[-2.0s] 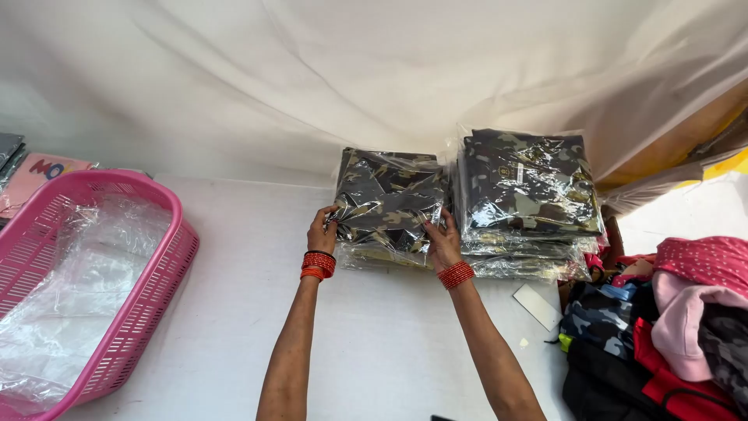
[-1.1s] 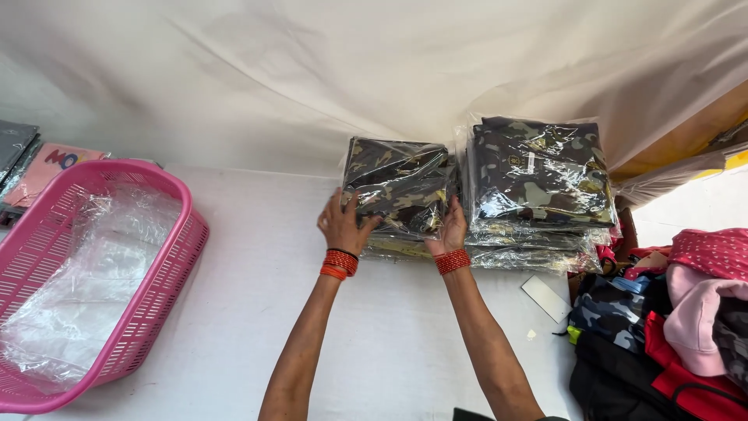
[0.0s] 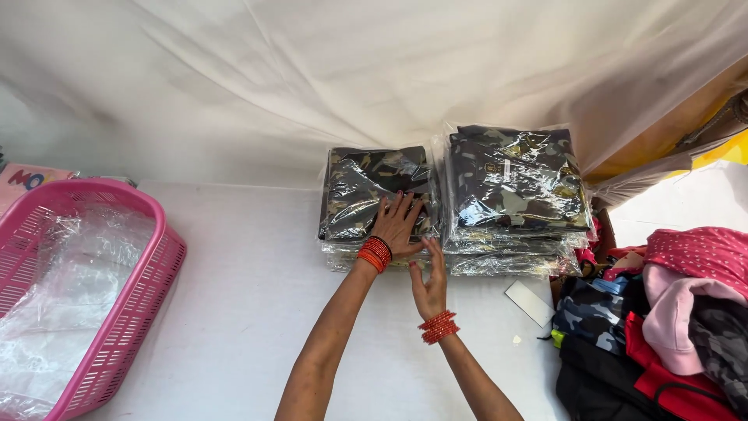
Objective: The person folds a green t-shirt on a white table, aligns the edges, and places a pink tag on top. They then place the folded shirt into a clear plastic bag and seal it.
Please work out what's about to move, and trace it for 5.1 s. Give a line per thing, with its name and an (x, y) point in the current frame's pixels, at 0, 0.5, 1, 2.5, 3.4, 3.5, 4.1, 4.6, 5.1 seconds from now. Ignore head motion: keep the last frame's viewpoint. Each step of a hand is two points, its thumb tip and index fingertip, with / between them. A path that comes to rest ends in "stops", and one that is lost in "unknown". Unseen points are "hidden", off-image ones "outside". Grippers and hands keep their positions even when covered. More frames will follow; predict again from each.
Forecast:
olive green t-shirt with pink tag: hidden hidden hidden outside (395, 403) (383, 394) (347, 366) (262, 354) (355, 333)
left hand: (427, 246)/(419, 201) (435, 235)/(438, 207) (305, 339)/(287, 317) outside (323, 376)/(316, 385) (311, 381)/(300, 381) (297, 360)/(311, 342) (207, 371)/(162, 350) outside
right hand: (412, 262)/(424, 237) (412, 343)/(410, 327) (403, 398)/(405, 373) (398, 415)/(405, 393) (420, 374)/(422, 366) (424, 373)/(423, 369) (405, 338)/(393, 331) (347, 289)/(351, 262) (495, 340)/(488, 325)

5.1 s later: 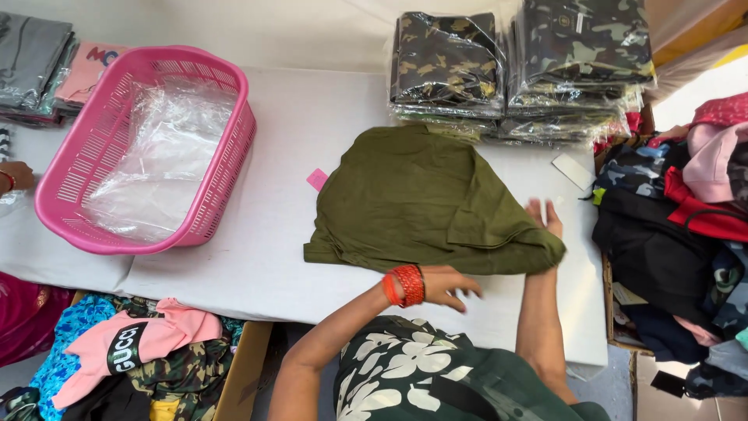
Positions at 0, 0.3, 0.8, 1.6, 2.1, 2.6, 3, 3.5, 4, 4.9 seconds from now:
olive green t-shirt with pink tag: (421, 205) (417, 215) (418, 218) (437, 125) (417, 205) (419, 232) (418, 241) (427, 242) (426, 231) (429, 220)
left hand: (464, 302)/(478, 281) (343, 273)/(341, 236) (345, 278)/(339, 254) (313, 128)/(311, 115) (331, 287)/(332, 276) (325, 308)/(327, 294) (323, 287)/(315, 282) (370, 162)/(357, 143) (359, 154)/(355, 146) (368, 191)/(358, 175)
right hand: (550, 209)/(543, 200) (572, 284)/(573, 281) (451, 285)/(438, 260) (647, 137)/(636, 137) (550, 246)/(534, 236) (552, 318)/(529, 296) (556, 312)/(535, 297) (503, 195)/(507, 182) (524, 186)/(530, 180) (504, 187)/(513, 169)

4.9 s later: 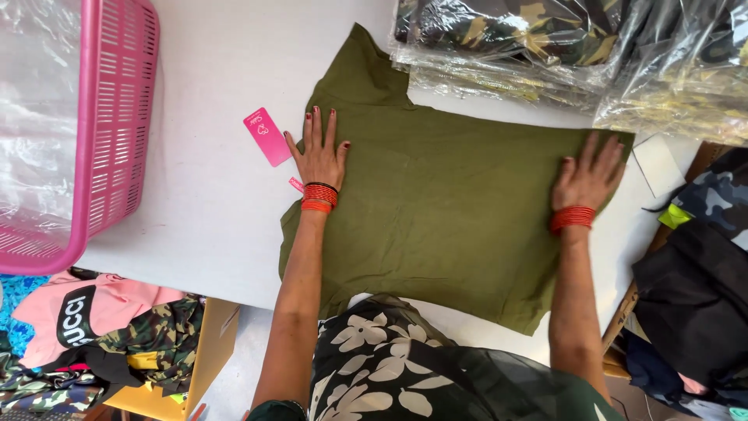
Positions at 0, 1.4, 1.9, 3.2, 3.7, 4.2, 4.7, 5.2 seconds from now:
left hand: (351, 142)/(336, 112) (305, 199)/(294, 196) (285, 196)/(274, 187) (320, 284)/(284, 275) (308, 296)/(290, 283) (308, 298)/(305, 285) (374, 290)/(378, 281) (410, 285)/(416, 282)
right hand: (557, 161)/(581, 133) (571, 158)/(603, 131) (514, 245)/(535, 222) (582, 220)/(585, 223) (578, 252)/(607, 249) (545, 304)/(576, 300) (492, 283)/(504, 284) (508, 360)/(515, 360)

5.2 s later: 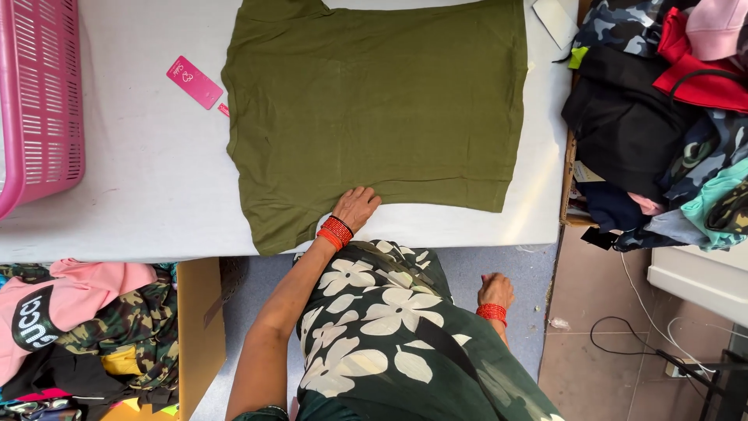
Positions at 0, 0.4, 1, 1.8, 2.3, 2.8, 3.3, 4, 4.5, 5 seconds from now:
olive green t-shirt with pink tag: (368, 108) (368, 108) (374, 106) (370, 115) (373, 123) stops
left hand: (369, 206)/(374, 202) (376, 208)/(375, 202) (373, 209)/(372, 208) (374, 209)/(371, 205) (341, 173)/(328, 146) (282, 165)/(270, 147) (331, 178)/(312, 148) (312, 104)/(304, 75) (360, 92)/(359, 60) (310, 37)/(307, 8)
right hand: (486, 272)/(493, 271) (422, 191)/(435, 167) (460, 205)/(457, 200) (461, 206)/(466, 206) (381, 180)/(390, 148) (465, 176)/(494, 155) (422, 163)/(435, 133) (424, 102)/(435, 70) (387, 105)/(385, 74) (491, 24)/(512, 2)

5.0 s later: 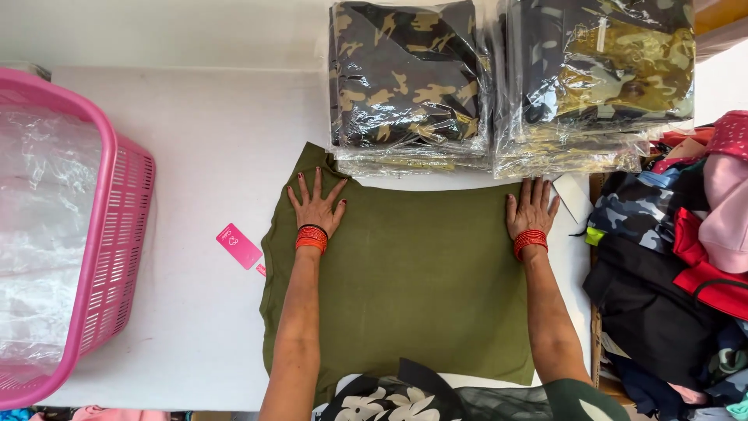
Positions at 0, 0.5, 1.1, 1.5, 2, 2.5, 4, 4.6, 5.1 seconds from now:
left hand: (344, 202)/(343, 179) (308, 224)/(292, 201) (286, 189)/(275, 180) (377, 275)/(355, 251) (278, 318)/(258, 300) (354, 346)/(345, 320) (304, 383)/(283, 366) (302, 387)/(282, 391) (289, 401)/(267, 381)
right hand: (511, 195)/(529, 176) (450, 252)/(466, 225) (486, 233)/(510, 211) (445, 253)/(470, 230) (500, 330)/(527, 311) (397, 355)/(406, 323) (525, 294)/(550, 275) (510, 388)/(533, 371) (524, 385)/(522, 376)

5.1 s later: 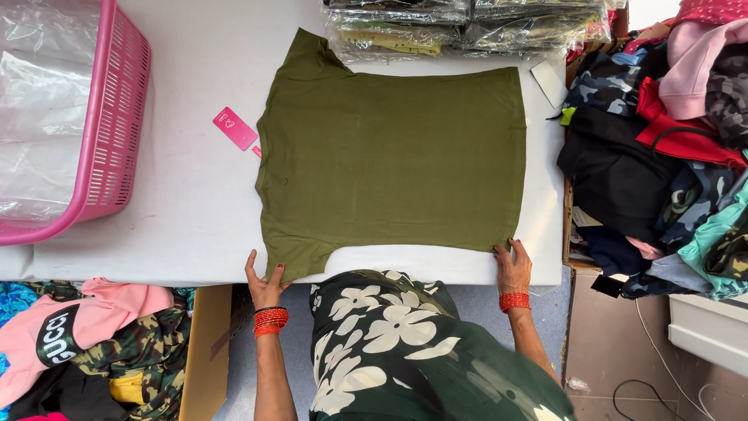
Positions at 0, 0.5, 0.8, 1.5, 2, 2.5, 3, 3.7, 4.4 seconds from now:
olive green t-shirt with pink tag: (388, 159) (388, 160) (388, 161) (389, 162) (387, 164) (386, 161) (389, 165) (382, 164) (370, 171)
left hand: (281, 266)/(261, 252) (282, 268)/(284, 262) (282, 263)/(284, 261) (286, 283)/(288, 268) (380, 243)/(388, 222) (492, 241)/(501, 233) (492, 252)/(502, 249) (474, 253)/(477, 256) (454, 250)/(456, 242)
right hand: (500, 255)/(498, 246) (505, 254)/(500, 243) (506, 251)/(502, 243) (509, 252)/(503, 241) (501, 242)/(512, 236) (528, 206)/(530, 197) (507, 79)/(522, 75) (494, 66)/(500, 69) (473, 70)/(477, 70)

